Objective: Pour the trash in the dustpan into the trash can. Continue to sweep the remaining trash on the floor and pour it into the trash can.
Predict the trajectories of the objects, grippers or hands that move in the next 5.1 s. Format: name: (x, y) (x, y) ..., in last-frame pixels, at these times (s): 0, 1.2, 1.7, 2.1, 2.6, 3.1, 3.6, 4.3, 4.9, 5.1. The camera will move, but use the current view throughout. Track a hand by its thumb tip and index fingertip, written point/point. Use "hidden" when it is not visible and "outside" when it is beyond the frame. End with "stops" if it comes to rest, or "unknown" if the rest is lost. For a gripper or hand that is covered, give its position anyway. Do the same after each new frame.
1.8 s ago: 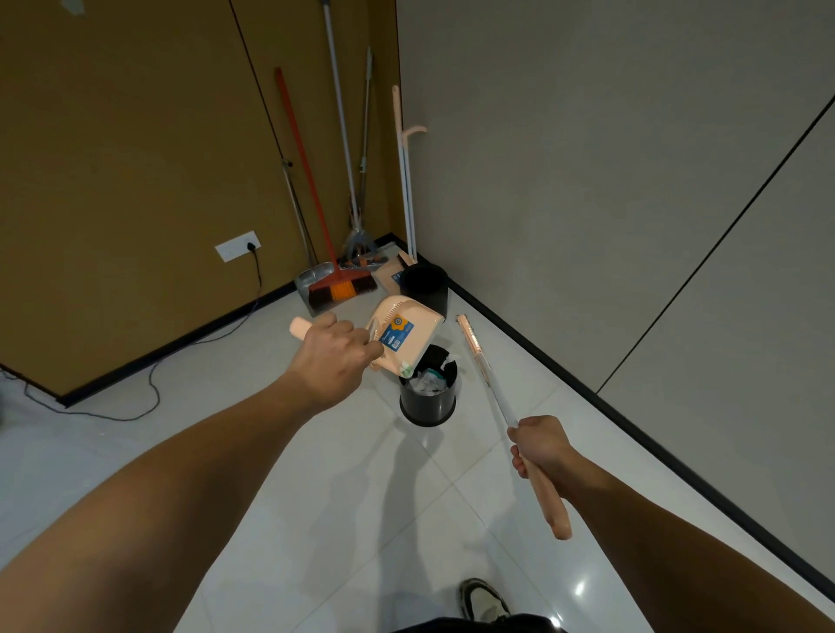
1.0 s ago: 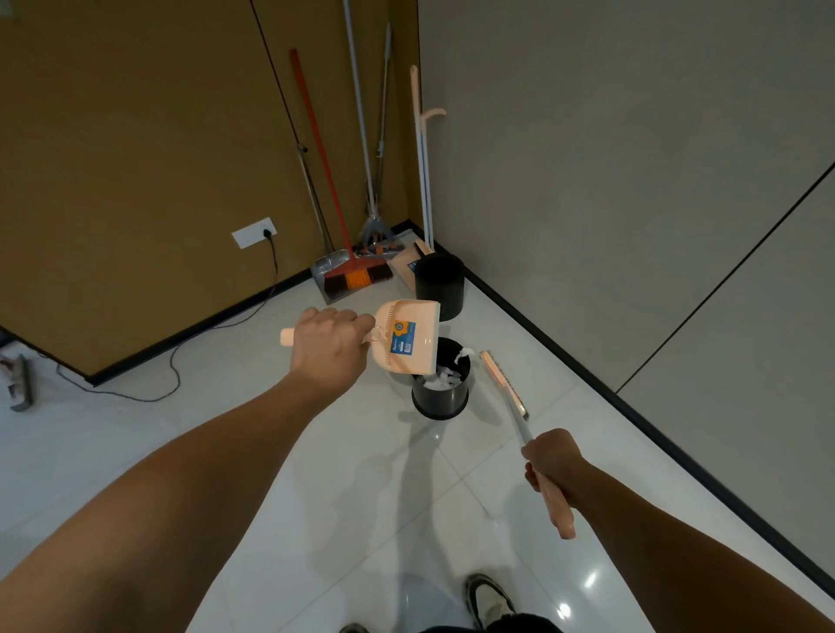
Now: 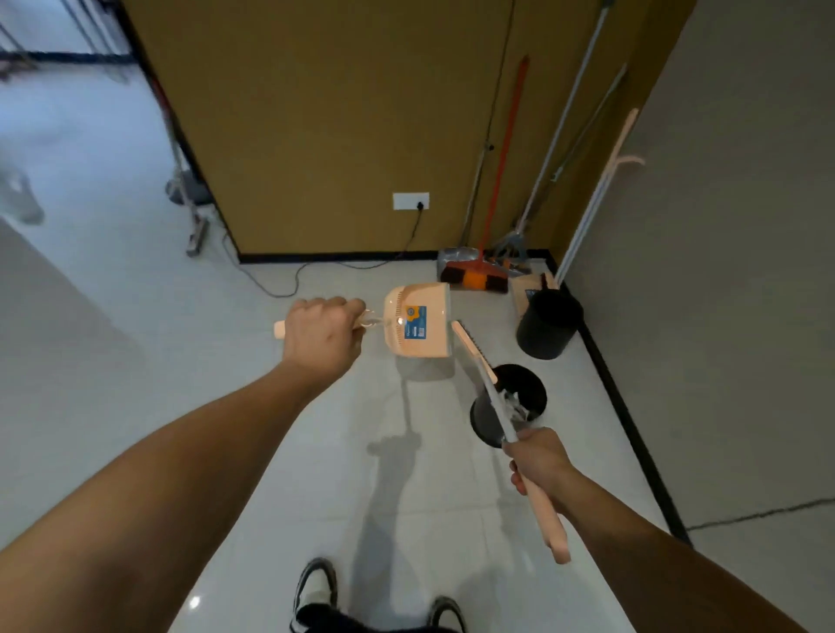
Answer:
peach long-handled dustpan: (416, 321) outside outside outside outside outside outside outside outside outside
peach broom: (501, 411) (13, 549) outside (31, 563) outside outside outside outside outside outside
crumpled paper ball: hidden (52, 624) (52, 624) outside outside outside outside outside outside outside
crumpled paper ball: hidden (56, 536) (56, 536) (139, 611) outside outside outside outside outside outside
left hand: (352, 331)/(349, 327) outside outside outside outside outside outside outside outside outside
right hand: (512, 452)/(512, 454) (50, 539)/(55, 538) (1, 489)/(2, 487) (60, 518)/(72, 520) (29, 528)/(24, 528) outside outside outside outside outside

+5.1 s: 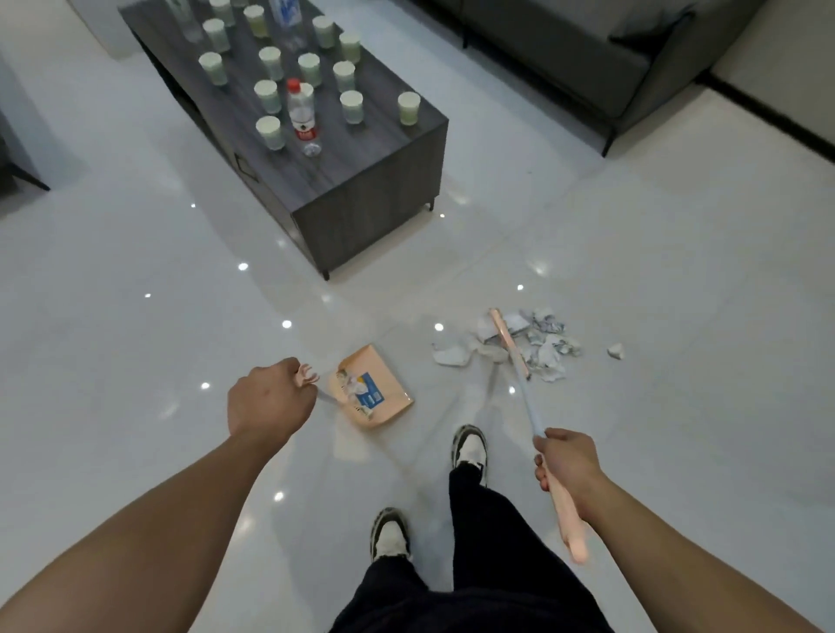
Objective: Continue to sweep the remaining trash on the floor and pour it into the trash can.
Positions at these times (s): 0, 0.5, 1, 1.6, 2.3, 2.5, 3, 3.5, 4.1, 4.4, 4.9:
peach long-handled dustpan: (368, 388) (484, 290) (594, 249) (586, 257) (521, 262) (516, 259) (514, 252) (516, 251) (507, 261) (493, 264) (479, 267)
peach broom: (531, 407) (646, 332) (640, 316) (594, 325) (618, 350) (594, 341) (535, 313) (591, 284) (607, 276) (576, 280) (524, 305)
small white cardboard box: (504, 325) (504, 325) (555, 300) (515, 268) (515, 268) (515, 268) (515, 268) (515, 268) (508, 270) (479, 269) (413, 284)
pile of crumpled paper scraps: (540, 346) (540, 346) (542, 349) (506, 343) (461, 337) (457, 335) (462, 333) (467, 333) (436, 339) stops
crumpled paper ball: (347, 380) (413, 330) hidden hidden hidden hidden hidden hidden hidden hidden hidden
crumpled paper ball: (357, 389) (424, 334) hidden hidden hidden hidden hidden hidden hidden hidden hidden
left hand: (305, 382)/(290, 395) (437, 258)/(425, 267) (564, 239)/(559, 240) (550, 230)/(546, 232) (480, 210)/(470, 210) (480, 215)/(470, 212) (490, 207)/(481, 205) (469, 203)/(458, 201) (441, 242)/(433, 251) (430, 249)/(423, 257) (422, 252)/(418, 261)
right hand: (534, 442)/(544, 430) (636, 354)/(634, 356) (637, 338)/(642, 335) (611, 348)/(607, 348) (608, 370)/(607, 369) (586, 365)/(586, 363) (540, 338)/(539, 334) (596, 313)/(590, 319) (622, 301)/(617, 301) (592, 307)/(590, 305) (549, 326)/(543, 328)

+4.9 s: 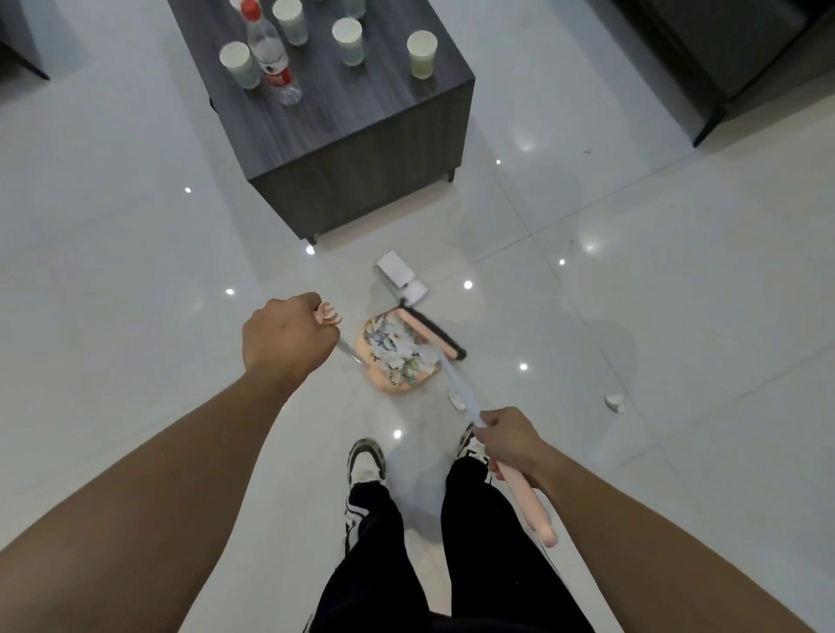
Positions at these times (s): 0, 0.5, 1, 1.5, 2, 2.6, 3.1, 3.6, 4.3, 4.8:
peach long-handled dustpan: (395, 351) (392, 362) (327, 405) (310, 404) (314, 396) (362, 405) (615, 430) (666, 410) (605, 250) (657, 257)
peach broom: (462, 392) (466, 415) (464, 461) (433, 422) (382, 451) (493, 498) (740, 548) (707, 455) (751, 299) (752, 204)
pile of crumpled paper scraps: (399, 348) (393, 360) (330, 405) (311, 403) (310, 397) (364, 404) (616, 427) (666, 408) (608, 245) (659, 254)
left hand: (321, 320)/(310, 331) (315, 325)/(306, 334) (258, 359)/(244, 362) (227, 363)/(210, 370) (256, 351)/(251, 357) (307, 351)/(299, 353) (557, 354)/(546, 353) (610, 327)/(601, 324) (545, 194)/(533, 194) (584, 268)/(571, 273)
right hand: (480, 433)/(475, 428) (488, 464)/(489, 444) (455, 500)/(454, 502) (426, 462)/(443, 451) (396, 502)/(408, 481) (490, 556)/(497, 551) (704, 578)/(718, 579) (731, 508)/(730, 499) (765, 339)/(770, 339) (771, 236)/(772, 235)

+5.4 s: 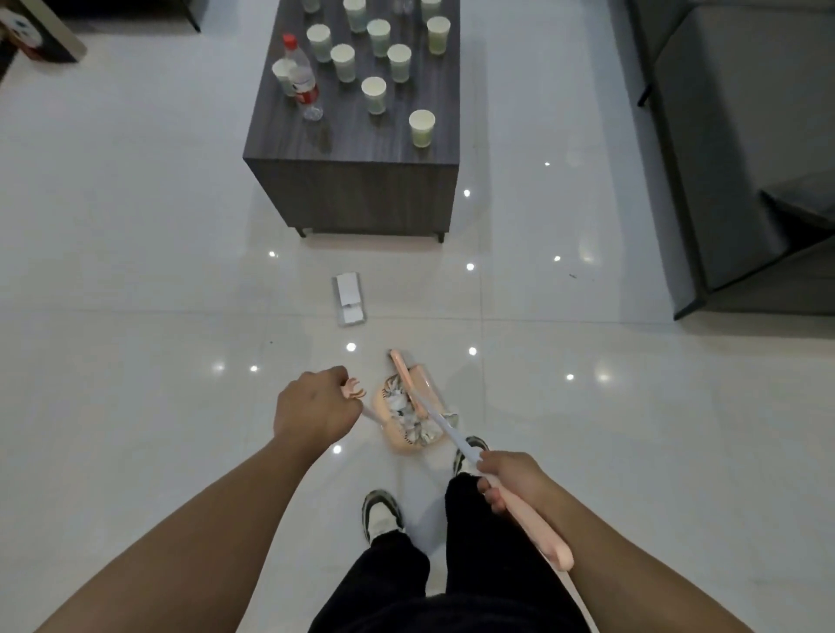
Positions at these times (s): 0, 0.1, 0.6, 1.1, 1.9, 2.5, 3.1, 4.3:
peach long-handled dustpan: (408, 410) (397, 419) (380, 436) (383, 421) (564, 234) (580, 224) (466, 296) (286, 314)
peach broom: (451, 433) (449, 443) (475, 449) (462, 442) (674, 266) (606, 279) (519, 317) (362, 264)
small white cardboard box: (350, 298) (350, 298) (350, 298) (350, 298) (350, 298) (350, 298) (350, 298) (350, 339)
pile of crumpled paper scraps: (408, 411) (400, 421) (383, 434) (384, 419) (567, 232) (582, 224) (469, 296) (286, 313)
left hand: (349, 399)/(341, 400) (342, 406)/(335, 405) (325, 420)/(321, 418) (323, 397)/(312, 403) (505, 216)/(501, 218) (525, 195)/(517, 201) (393, 295)/(384, 302) (232, 363)/(229, 375)
right hand: (482, 468)/(478, 470) (482, 481)/(475, 481) (487, 495)/(489, 477) (487, 483)/(485, 477) (671, 289)/(665, 289) (635, 305)/(624, 302) (554, 339)/(545, 334) (394, 263)/(400, 263)

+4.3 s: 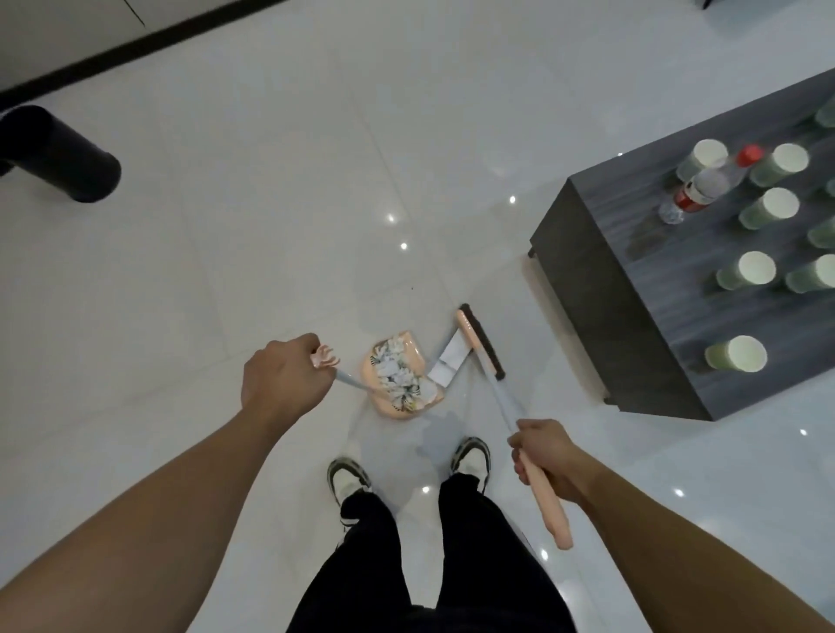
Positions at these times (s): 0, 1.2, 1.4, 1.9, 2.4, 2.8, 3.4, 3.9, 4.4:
peach long-handled dustpan: (399, 376) (264, 292) (245, 254) (34, 149) outside outside outside outside outside
peach broom: (504, 405) (391, 289) (367, 251) (159, 131) outside outside outside outside outside
small white cardboard box: (450, 359) (295, 287) (270, 251) (70, 150) outside outside outside outside outside
pile of crumpled paper scraps: (401, 375) (260, 297) (239, 258) (28, 155) outside outside outside outside outside
left hand: (324, 361)/(312, 365) (162, 298)/(148, 311) (133, 266)/(119, 282) outside outside outside outside outside outside
right hand: (520, 450)/(528, 447) (405, 322)/(409, 311) (386, 279)/(387, 271) (193, 150)/(192, 149) outside outside outside outside outside

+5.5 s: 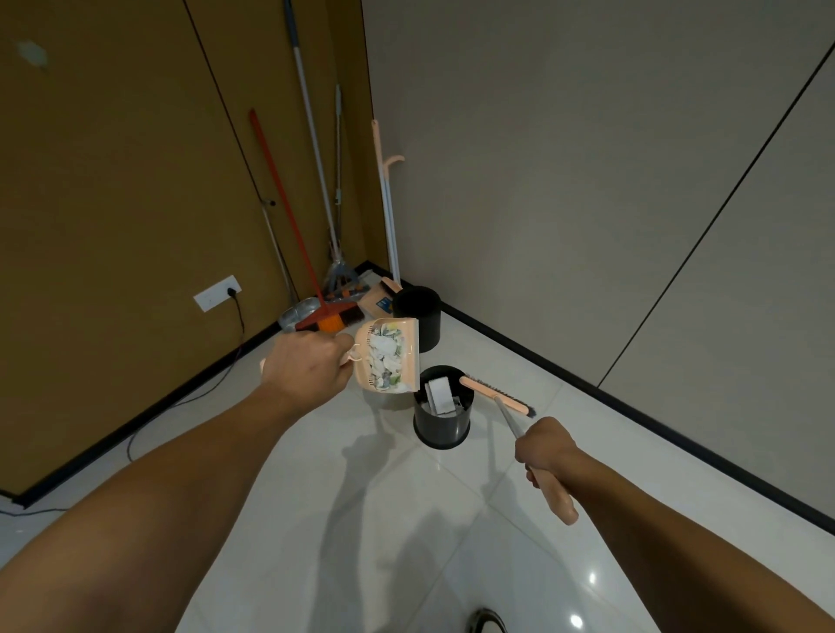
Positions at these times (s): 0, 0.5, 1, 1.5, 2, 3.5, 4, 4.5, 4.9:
peach long-handled dustpan: (385, 355) (418, 348) (434, 345) (431, 336) (407, 327) (390, 253) (329, 246) (326, 232) (336, 270)
peach broom: (511, 423) (520, 429) (532, 429) (523, 423) (499, 401) (456, 304) (413, 301) (412, 284) (401, 297)
pile of crumpled paper scraps: (386, 356) (424, 358) (437, 366) (437, 367) (442, 396) stops
left hand: (343, 361)/(336, 365) (377, 376)/(373, 376) (382, 388)/(391, 383) (381, 373)/(386, 367) (354, 364)/(361, 357) (345, 224)/(337, 225) (293, 199)/(290, 201) (289, 199)/(280, 202) (309, 262)/(303, 257)
right hand: (522, 453)/(525, 452) (535, 465)/(535, 467) (546, 470)/(547, 468) (536, 462)/(537, 462) (510, 436)/(508, 438) (452, 315)/(456, 317) (414, 317)/(415, 321) (414, 296)/(416, 296) (403, 308)/(402, 310)

